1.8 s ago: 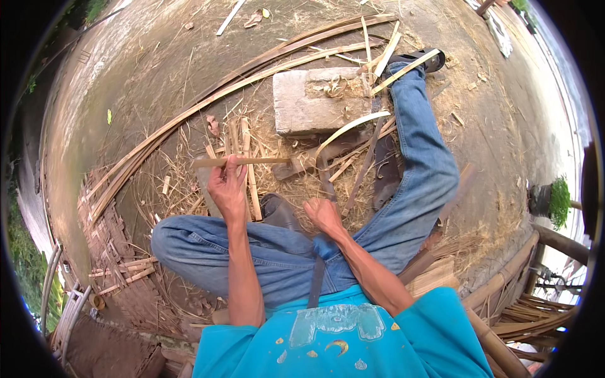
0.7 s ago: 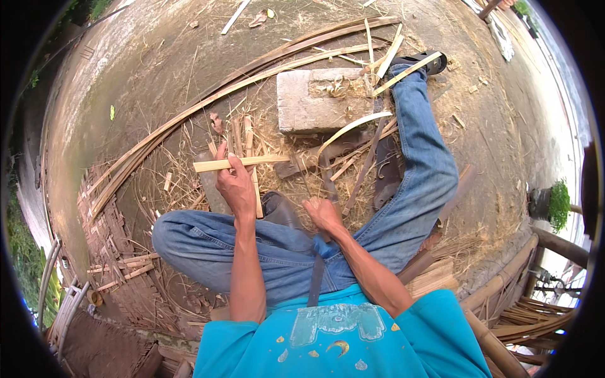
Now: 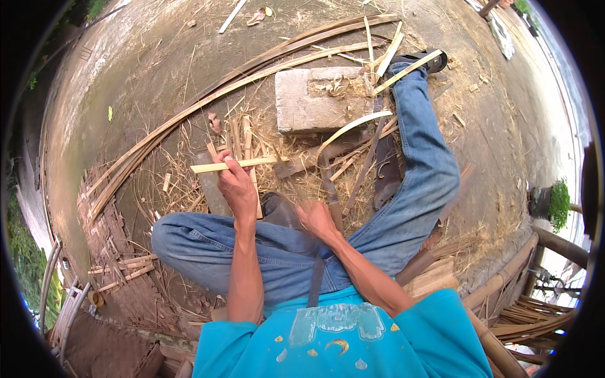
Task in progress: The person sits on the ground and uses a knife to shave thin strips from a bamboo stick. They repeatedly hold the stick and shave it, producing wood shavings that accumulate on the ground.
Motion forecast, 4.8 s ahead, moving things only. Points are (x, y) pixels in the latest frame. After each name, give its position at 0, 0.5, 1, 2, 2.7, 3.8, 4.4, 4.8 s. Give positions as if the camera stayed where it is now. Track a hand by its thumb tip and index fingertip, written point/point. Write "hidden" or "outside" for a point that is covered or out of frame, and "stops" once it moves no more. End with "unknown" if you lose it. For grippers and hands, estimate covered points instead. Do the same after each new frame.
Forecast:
large wooden-handled knife: (291, 191) (308, 194) (302, 195) (302, 195) (302, 195) (324, 127) (312, 147) (322, 164)
thin pale bamboo strip: (237, 163) (238, 163) (233, 173) (266, 139) (152, 255) hidden hidden hidden
left hand: (229, 157)/(231, 151) (226, 157)/(229, 149) (204, 153)/(220, 172) (278, 159)/(276, 148) (157, 268)/(153, 273) (208, 138)/(207, 136) (232, 166)/(230, 163) (240, 190)/(234, 183)
right hand: (293, 207)/(303, 214) (299, 205)/(311, 212) (301, 193)/(300, 184) (306, 199)/(306, 202) (316, 197)/(316, 197) (289, 156)/(291, 144) (293, 175)/(296, 165) (314, 197)/(319, 193)

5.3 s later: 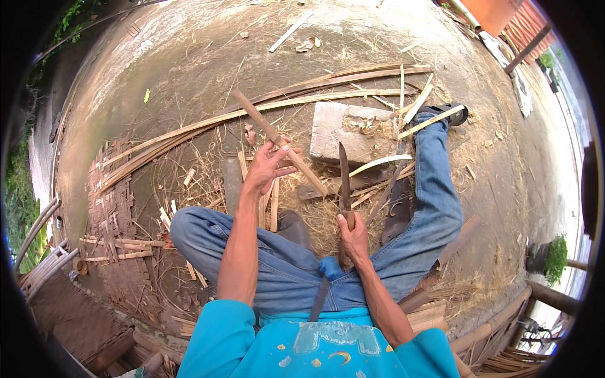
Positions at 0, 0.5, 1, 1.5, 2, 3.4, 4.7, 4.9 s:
large wooden-handled knife: (346, 194) (398, 159) (401, 138) (385, 172) (347, 169) (332, 165) (340, 212) (338, 203)
flat bamboo stick with tan skin: (281, 143) (335, 173) (305, 174) (308, 162) (322, 174) (326, 175) (336, 200) (336, 195)
left hand: (288, 148)/(289, 141) (319, 178)/(312, 178) (320, 151)/(323, 140) (310, 150)/(309, 133) (324, 172)/(322, 160) (329, 178)/(331, 166) (369, 148)/(360, 130) (362, 142)/(355, 129)
right hand: (339, 217)/(343, 219) (378, 191)/(383, 193) (381, 172)/(383, 168) (376, 195)/(369, 195) (353, 186)/(341, 171) (338, 190)/(335, 168) (341, 216)/(343, 192) (334, 221)/(341, 195)

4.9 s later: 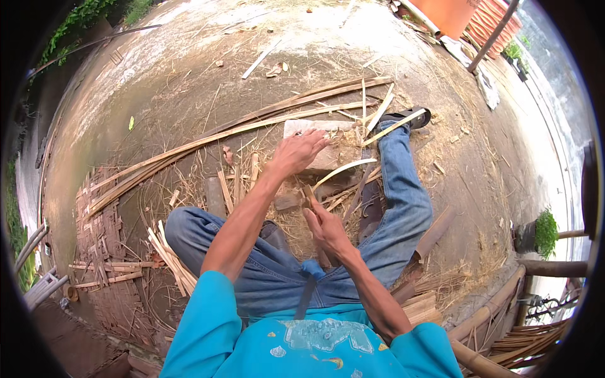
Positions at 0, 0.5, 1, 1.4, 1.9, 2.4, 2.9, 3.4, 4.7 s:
large wooden-handled knife: (310, 198) (318, 175) (312, 182) (303, 163) (302, 175) (299, 185) (294, 196) (302, 194) (304, 210)
flat bamboo stick with tan skin: (308, 193) (318, 157) (306, 157) (315, 158) (314, 160) (305, 157) (283, 168) (289, 168) (246, 170)
split bamboo slat: hidden hidden hidden hidden (307, 166) (298, 164) (265, 181) (268, 184) (248, 159)
left hand: (327, 144)/(322, 134) (305, 138)/(313, 141) (317, 144)/(310, 137) (231, 159)/(209, 133) (208, 156)/(213, 146) (261, 161)/(248, 138) (286, 164)/(280, 157) (292, 166)/(285, 160) (226, 154)/(226, 151)
right hand: (308, 216)/(313, 193) (315, 190)/(320, 179) (310, 194)/(323, 193) (312, 193)/(324, 193) (310, 201)/(321, 201) (305, 202)/(316, 201) (296, 211)/(308, 212) (296, 211)/(307, 210) (306, 219)/(303, 232)

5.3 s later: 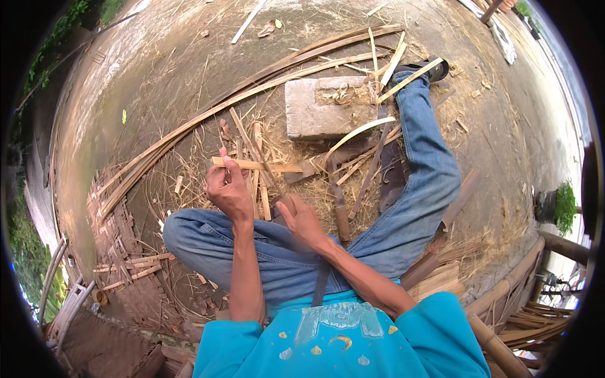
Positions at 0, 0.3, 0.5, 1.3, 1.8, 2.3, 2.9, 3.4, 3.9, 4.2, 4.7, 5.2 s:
large wooden-handled knife: (271, 178) (283, 180) (271, 177) (308, 181) (289, 182) (285, 184) (315, 187) (308, 157) (324, 153) (300, 172) (305, 181) (387, 105)
flat bamboo stick with tan skin: (256, 165) (256, 165) (254, 166) (255, 165) (254, 164) (255, 163) (250, 160) (236, 163) (264, 128) (296, 132) (301, 140) (335, 158)
left hand: (228, 157)/(225, 149) (226, 158)/(228, 151) (224, 158)/(224, 149) (226, 159)/(223, 150) (222, 159)/(225, 152) (227, 157)/(230, 150) (217, 154)/(222, 147) (182, 140)/(196, 135) (284, 164)/(296, 168) (290, 173)/(302, 184) (287, 194)/(298, 206) (304, 209)/(301, 202)
right hand: (285, 200)/(292, 204) (293, 198)/(301, 207) (288, 200)/(297, 203) (309, 191)/(312, 204) (296, 204)/(306, 208) (302, 203)/(312, 212) (314, 203)/(321, 211) (303, 188)/(313, 189) (318, 184)/(328, 184) (323, 188)/(334, 187) (340, 180)/(344, 179) (365, 122)/(365, 124)

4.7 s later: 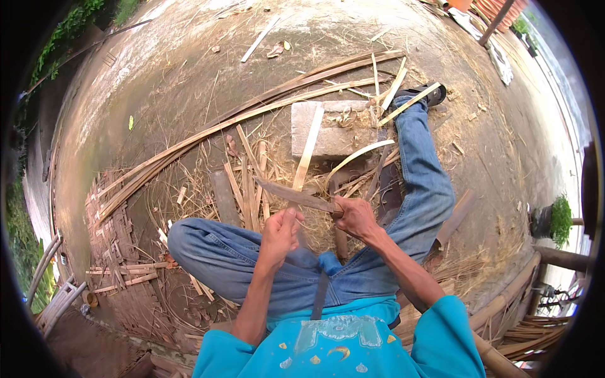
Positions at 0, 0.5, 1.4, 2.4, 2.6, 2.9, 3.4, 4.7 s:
large wooden-handled knife: (307, 199) (388, 129) (332, 105) (260, 190) (306, 200) (287, 198) (277, 198) (315, 201)
flat bamboo stick with tan skin: (306, 159) (337, 177) (307, 175) (259, 180) (260, 180) (264, 177) (267, 176) (252, 171)
left hand: (291, 210)/(301, 222) (306, 224)/(304, 218) (315, 159)/(315, 142) (239, 177)/(229, 164) (240, 175)/(232, 162) (240, 172)/(232, 158) (245, 171)/(240, 154) (243, 167)/(242, 150)
right hand: (340, 200)/(344, 199) (367, 145)/(366, 146) (321, 146)/(320, 142) (280, 219)/(288, 222) (306, 216)/(313, 222) (291, 219)/(299, 224) (293, 224)/(300, 228) (318, 215)/(318, 227)

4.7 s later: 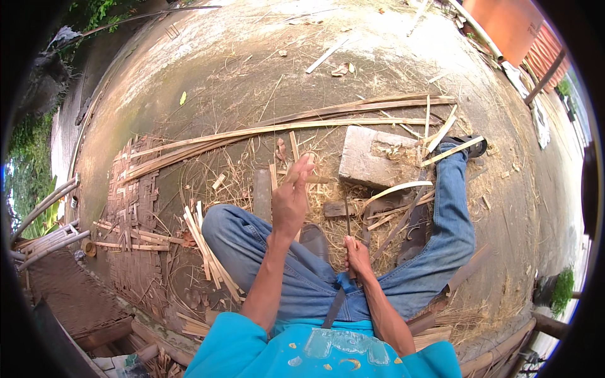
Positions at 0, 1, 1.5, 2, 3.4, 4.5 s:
large wooden-handled knife: (348, 222) (348, 226) (370, 202) (389, 188) (322, 205) (315, 205)
split bamboo slat: (298, 164) (301, 172) (314, 160) (343, 158) (277, 173) (273, 171)
left hand: (301, 173)/(302, 157) (303, 176)/(292, 178) (330, 198)/(330, 196) (358, 207)/(361, 206) (252, 164)/(254, 161) (250, 165)/(253, 161)
right hand: (347, 236)/(344, 247) (345, 237)/(345, 246) (358, 224)/(360, 227) (366, 212)/(370, 212) (320, 208)/(314, 220) (313, 213)/(304, 226)

